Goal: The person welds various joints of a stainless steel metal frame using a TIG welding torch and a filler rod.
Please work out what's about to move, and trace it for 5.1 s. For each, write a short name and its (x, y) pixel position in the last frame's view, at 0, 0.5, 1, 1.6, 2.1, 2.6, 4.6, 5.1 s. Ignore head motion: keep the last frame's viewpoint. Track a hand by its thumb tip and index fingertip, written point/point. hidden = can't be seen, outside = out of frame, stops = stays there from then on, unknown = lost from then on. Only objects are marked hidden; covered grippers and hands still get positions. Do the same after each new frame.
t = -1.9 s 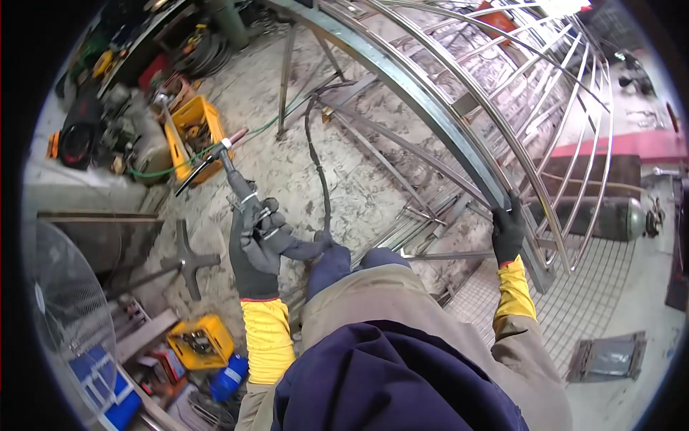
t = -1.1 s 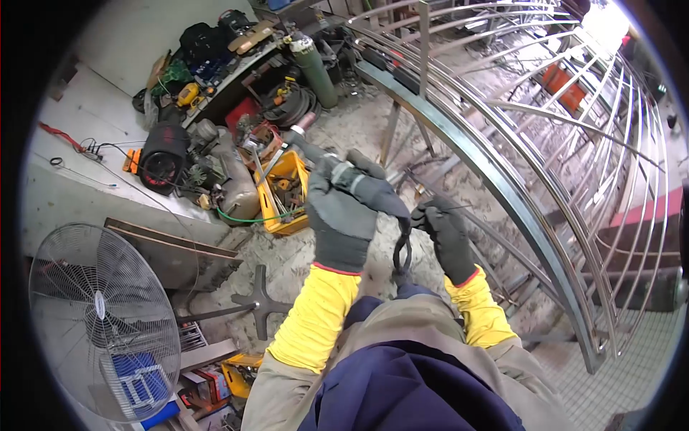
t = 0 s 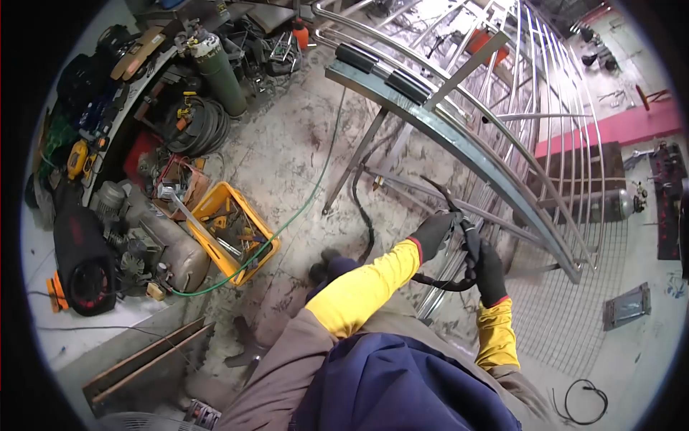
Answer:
black TIG welding torch: (463, 221) (440, 197) (418, 170) (401, 130) (386, 121) (344, 86) hidden hidden
left hand: (457, 213)/(457, 220) (255, 181)/(262, 189) (273, 91)/(286, 91) (326, 104)/(331, 110) (325, 103)/(331, 110) (321, 78)/(330, 86) unknown
right hand: (482, 240)/(466, 247) (453, 206)/(438, 207) (427, 163)/(416, 163) (413, 152)/(405, 154) (415, 156)/(407, 158) (410, 158)/(402, 159) unknown

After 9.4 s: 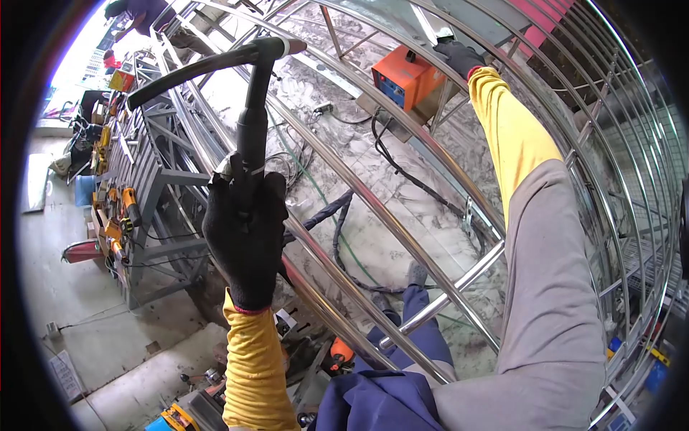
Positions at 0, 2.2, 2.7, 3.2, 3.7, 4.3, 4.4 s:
black TIG welding torch: (252, 131) hidden hidden hidden (298, 366) outside outside

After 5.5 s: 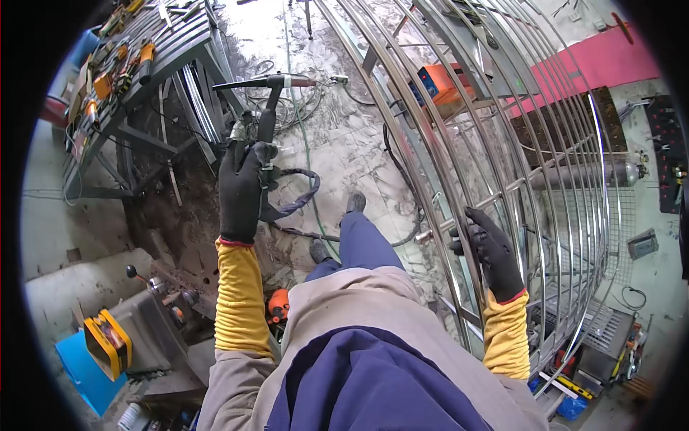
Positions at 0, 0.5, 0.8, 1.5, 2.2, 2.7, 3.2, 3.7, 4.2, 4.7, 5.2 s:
black TIG welding torch: (266, 124) (307, 85) (316, 81) (333, 98) (342, 90) (343, 89) (340, 87) (342, 88) (346, 90) (341, 94) (346, 87)
left hand: (257, 146)/(260, 138) (302, 95)/(297, 94) (309, 91)/(309, 90) (325, 108)/(332, 100) (339, 100)/(349, 96) (341, 100)/(352, 95) (337, 98)/(345, 94) (341, 98)/(350, 96) stops
right hand: (476, 228)/(464, 210) (412, 138)/(400, 127) (410, 135)/(409, 123) (415, 139)/(422, 125) (412, 138)/(416, 125) (413, 137)/(418, 125) (412, 138)/(417, 124) (378, 149)/(353, 132) (363, 136)/(352, 123) stops

